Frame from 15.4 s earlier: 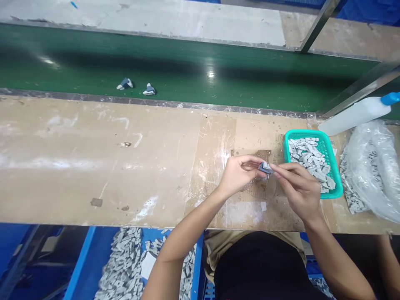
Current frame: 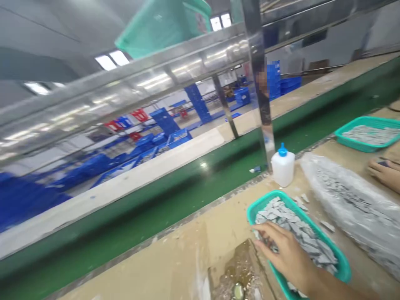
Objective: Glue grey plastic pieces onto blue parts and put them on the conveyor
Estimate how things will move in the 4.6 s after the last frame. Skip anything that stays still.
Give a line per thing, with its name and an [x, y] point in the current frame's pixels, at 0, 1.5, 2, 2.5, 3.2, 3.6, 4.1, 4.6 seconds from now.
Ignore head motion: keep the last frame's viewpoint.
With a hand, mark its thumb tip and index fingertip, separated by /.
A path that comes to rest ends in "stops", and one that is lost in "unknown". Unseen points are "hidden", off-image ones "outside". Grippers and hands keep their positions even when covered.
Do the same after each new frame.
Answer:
blue plastic part: [256, 170] hidden hidden hidden [195, 276] [195, 274] stops
small grey plastic piece: hidden hidden hidden [260, 226] [233, 283] [229, 293] [230, 298] [229, 297]

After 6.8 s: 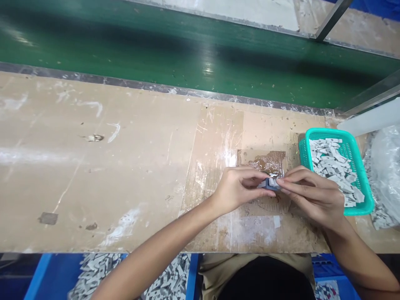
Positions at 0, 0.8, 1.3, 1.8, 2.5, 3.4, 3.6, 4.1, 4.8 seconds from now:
blue plastic part: [270, 185] [250, 175] [227, 173] [201, 145] hidden [204, 86] stops
small grey plastic piece: [273, 181] [268, 178] [274, 187] [231, 148] hidden hidden hidden hidden hidden
small grey plastic piece: hidden hidden hidden hidden hidden hidden [324, 147] [361, 143] [271, 175]
left hand: [277, 198]/[273, 183] [278, 194]/[268, 177] [273, 191]/[259, 188] [226, 149]/[230, 147] unknown
right hand: [286, 191]/[280, 184] [280, 186]/[266, 186] [294, 229]/[275, 177] [308, 187]/[302, 155] [317, 160]/[307, 158] [322, 147]/[315, 143] [322, 147]/[323, 147] [378, 141]/[349, 141] [276, 180]/[269, 171]

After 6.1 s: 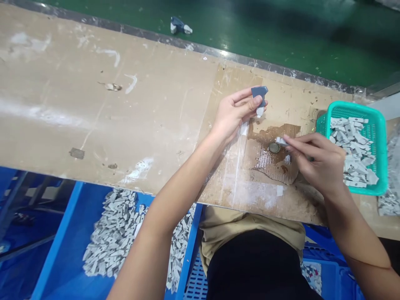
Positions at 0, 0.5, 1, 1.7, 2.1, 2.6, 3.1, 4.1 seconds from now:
blue plastic part: [259, 94] [271, 89] [292, 118] [300, 145] [301, 145] [298, 141] [350, 126] hidden
small grey plastic piece: [281, 141] [285, 138] [319, 129] [320, 140] [310, 139] [300, 137] [302, 128] [253, 85]
left hand: [262, 96]/[260, 88] [270, 98]/[263, 97] [288, 131]/[282, 119] [308, 160]/[298, 141] [307, 157]/[296, 142] [307, 155]/[298, 138] [312, 145]/[291, 128] [260, 90]/[251, 84]
right hand: [292, 145]/[284, 135] [293, 148]/[284, 140] [320, 138]/[325, 124] [327, 146]/[326, 137] [317, 147]/[324, 134] [312, 148]/[310, 134] [316, 142]/[307, 126] [328, 140]/[320, 133]

